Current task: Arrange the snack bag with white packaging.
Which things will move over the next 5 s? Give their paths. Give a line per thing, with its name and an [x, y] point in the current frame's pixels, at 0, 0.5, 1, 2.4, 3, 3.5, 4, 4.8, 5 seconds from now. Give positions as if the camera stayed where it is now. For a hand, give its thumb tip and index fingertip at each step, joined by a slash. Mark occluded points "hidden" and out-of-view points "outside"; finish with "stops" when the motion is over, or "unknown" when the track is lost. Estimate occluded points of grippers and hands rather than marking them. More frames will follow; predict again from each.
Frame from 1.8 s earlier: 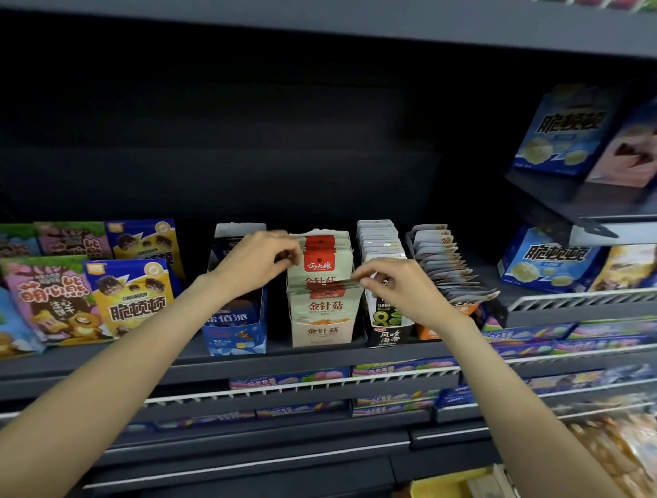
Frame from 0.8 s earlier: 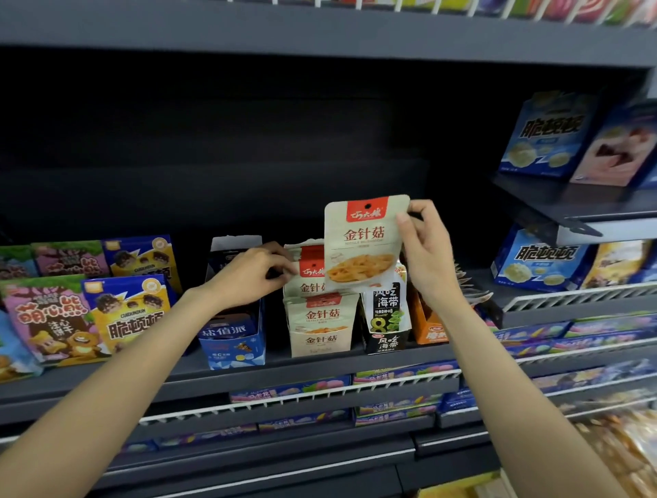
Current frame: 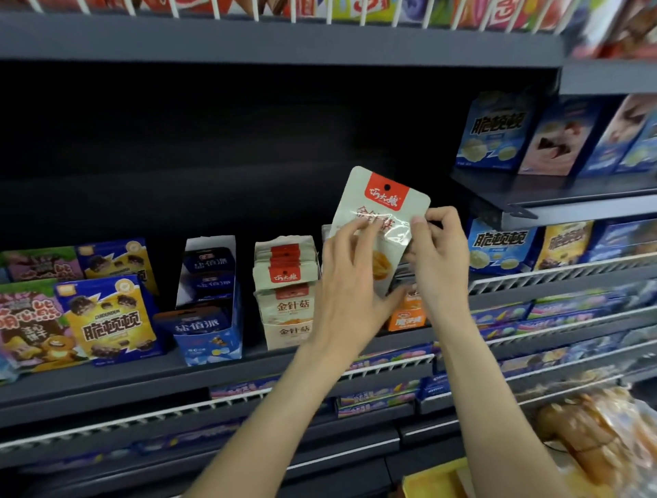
white enoki mushroom snack bag: [374, 228] [380, 234] [361, 237] [281, 271] [279, 268] [278, 266] [278, 266] hidden hidden
white enoki mushroom snack bag: hidden hidden hidden hidden hidden [293, 291] [336, 225] [363, 227] [367, 214]
left hand: [407, 286]/[377, 222] [351, 250]/[346, 218] [330, 252]/[324, 219] [255, 264]/[267, 261] [266, 258]/[267, 252] [262, 261]/[270, 259] [264, 272]/[273, 268] [340, 254]/[331, 229] [353, 244]/[347, 233]
right hand: [415, 215]/[416, 219] [407, 250]/[407, 216] [391, 258]/[397, 217] [309, 278]/[315, 277] [329, 263]/[324, 256] [327, 283]/[317, 280] [376, 194]/[374, 192] [407, 193]/[404, 187] [401, 203]/[416, 188]

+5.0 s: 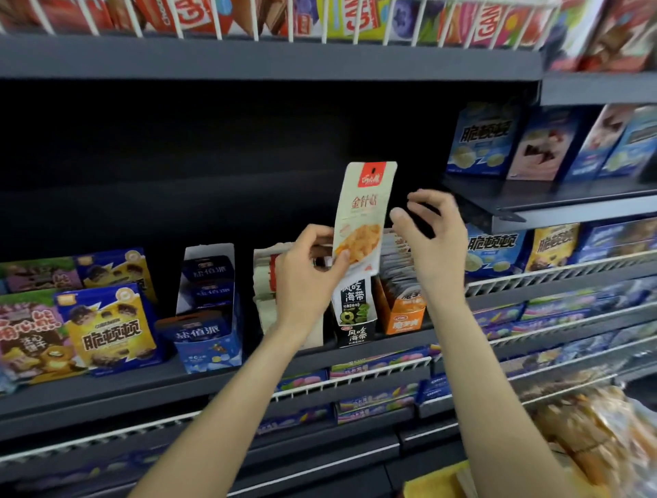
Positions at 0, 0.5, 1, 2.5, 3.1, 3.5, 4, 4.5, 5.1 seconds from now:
white enoki mushroom snack bag: [362, 220] [393, 236] [397, 234] [292, 265] [283, 276] [280, 271] [280, 271] [280, 271] hidden
white enoki mushroom snack bag: hidden hidden hidden hidden hidden hidden [293, 287] [332, 236] [361, 228]
left hand: [350, 249]/[344, 238] [376, 272]/[357, 232] [371, 275]/[359, 235] [255, 272]/[266, 269] [259, 274]/[270, 263] [262, 269]/[265, 258] [271, 277]/[274, 269] [269, 289]/[275, 270] [297, 243]/[306, 234]
right hand: [395, 209]/[409, 194] [428, 228]/[426, 208] [431, 228]/[436, 208] [321, 257]/[322, 256] [315, 269]/[317, 263] [321, 279]/[311, 273] [321, 290]/[317, 289] [364, 215]/[363, 214] [400, 201]/[394, 195]

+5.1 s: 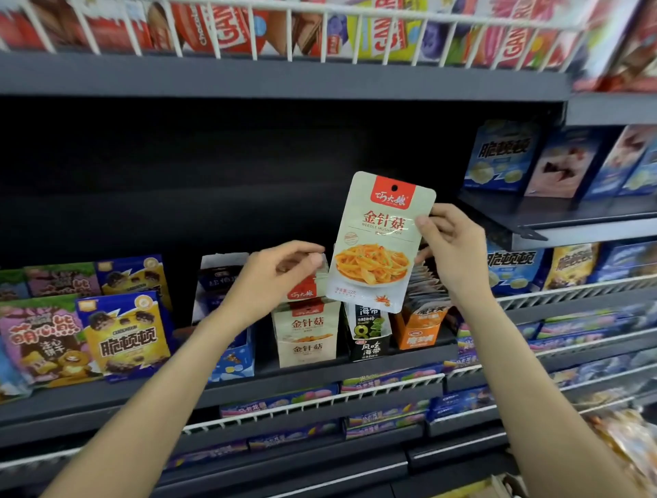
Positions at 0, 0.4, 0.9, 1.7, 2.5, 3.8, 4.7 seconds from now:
white enoki mushroom snack bag: [381, 242] [385, 235] [413, 261] [396, 248] [328, 239] [307, 300] hidden
left hand: [319, 256]/[327, 248] [359, 261]/[357, 252] [404, 303]/[398, 271] [375, 279]/[372, 249] [295, 307]/[296, 295] [288, 319]/[295, 310] [292, 320]/[298, 305]
right hand: [421, 217]/[416, 210] [426, 223]/[441, 211] [448, 260]/[460, 241] [398, 249]/[422, 221] [357, 229]/[352, 226] [345, 299]/[332, 295] [331, 287]/[332, 286]

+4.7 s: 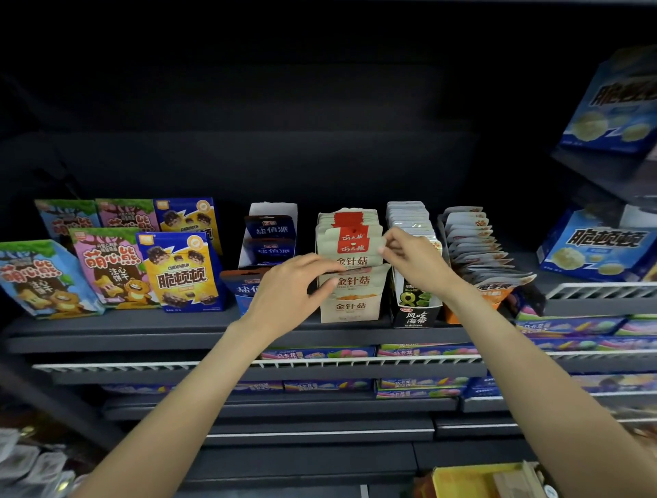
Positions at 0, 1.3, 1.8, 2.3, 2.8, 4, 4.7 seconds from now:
white enoki mushroom snack bag: [351, 249] [455, 201] [515, 210] [512, 220] [446, 214] [348, 259] hidden
left hand: [337, 278]/[344, 263] [433, 245]/[432, 227] [462, 267]/[449, 223] [505, 299]/[473, 234] [407, 262]/[398, 231] [319, 282]/[337, 275] [322, 283]/[336, 272]
right hand: [380, 248]/[381, 248] [499, 197]/[522, 169] [547, 216]/[543, 197] [529, 225]/[545, 198] [496, 212]/[490, 206] [377, 251]/[379, 254] [382, 270]/[373, 260]

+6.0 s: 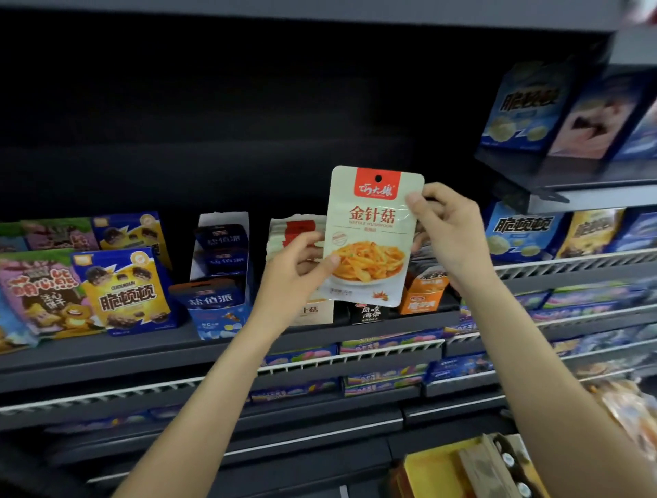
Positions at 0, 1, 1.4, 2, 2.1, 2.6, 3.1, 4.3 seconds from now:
white enoki mushroom snack bag: [371, 236] [422, 243] [424, 237] [367, 188] [343, 202] [303, 268] hidden hidden
left hand: [337, 254]/[334, 234] [432, 310]/[411, 255] [392, 276]/[391, 246] [288, 280]/[281, 264] [286, 288]/[283, 274] [277, 296]/[289, 288] [277, 294]/[291, 281] [279, 292]/[290, 279]
right hand: [411, 193]/[401, 196] [449, 248]/[467, 217] [438, 243]/[471, 202] [397, 187]/[396, 181] [371, 203]/[367, 195] [319, 264]/[321, 259] [329, 264]/[334, 253] [346, 226]/[346, 230]

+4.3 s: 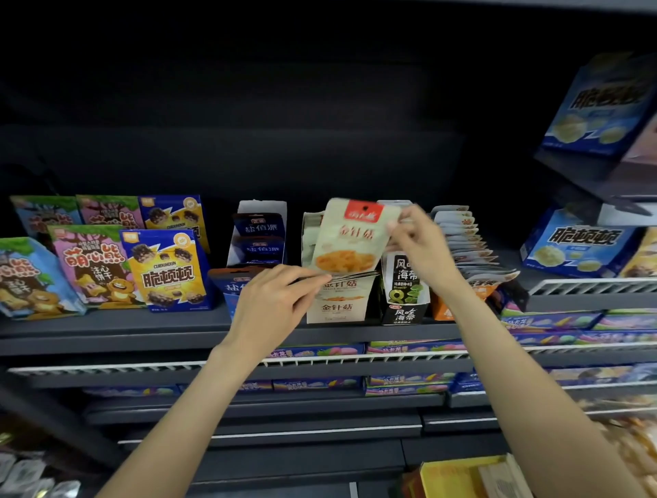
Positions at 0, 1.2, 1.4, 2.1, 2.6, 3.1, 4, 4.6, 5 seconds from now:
white enoki mushroom snack bag: [352, 238] [448, 267] [448, 254] [470, 250] [440, 275] [450, 231] [341, 261] hidden hidden
left hand: [315, 285]/[327, 273] [423, 296]/[421, 272] [417, 286]/[428, 257] [440, 326]/[436, 276] [408, 290]/[412, 265] [318, 275]/[321, 258] [324, 279]/[323, 281] [320, 280]/[321, 263] [327, 295]/[326, 286]
right hand: [389, 223]/[388, 227] [503, 228]/[501, 219] [471, 249]/[487, 224] [517, 253]/[518, 231] [480, 250]/[513, 217] [492, 220]/[490, 214] [359, 249]/[349, 242] [369, 242]/[366, 235] [372, 252]/[360, 248]

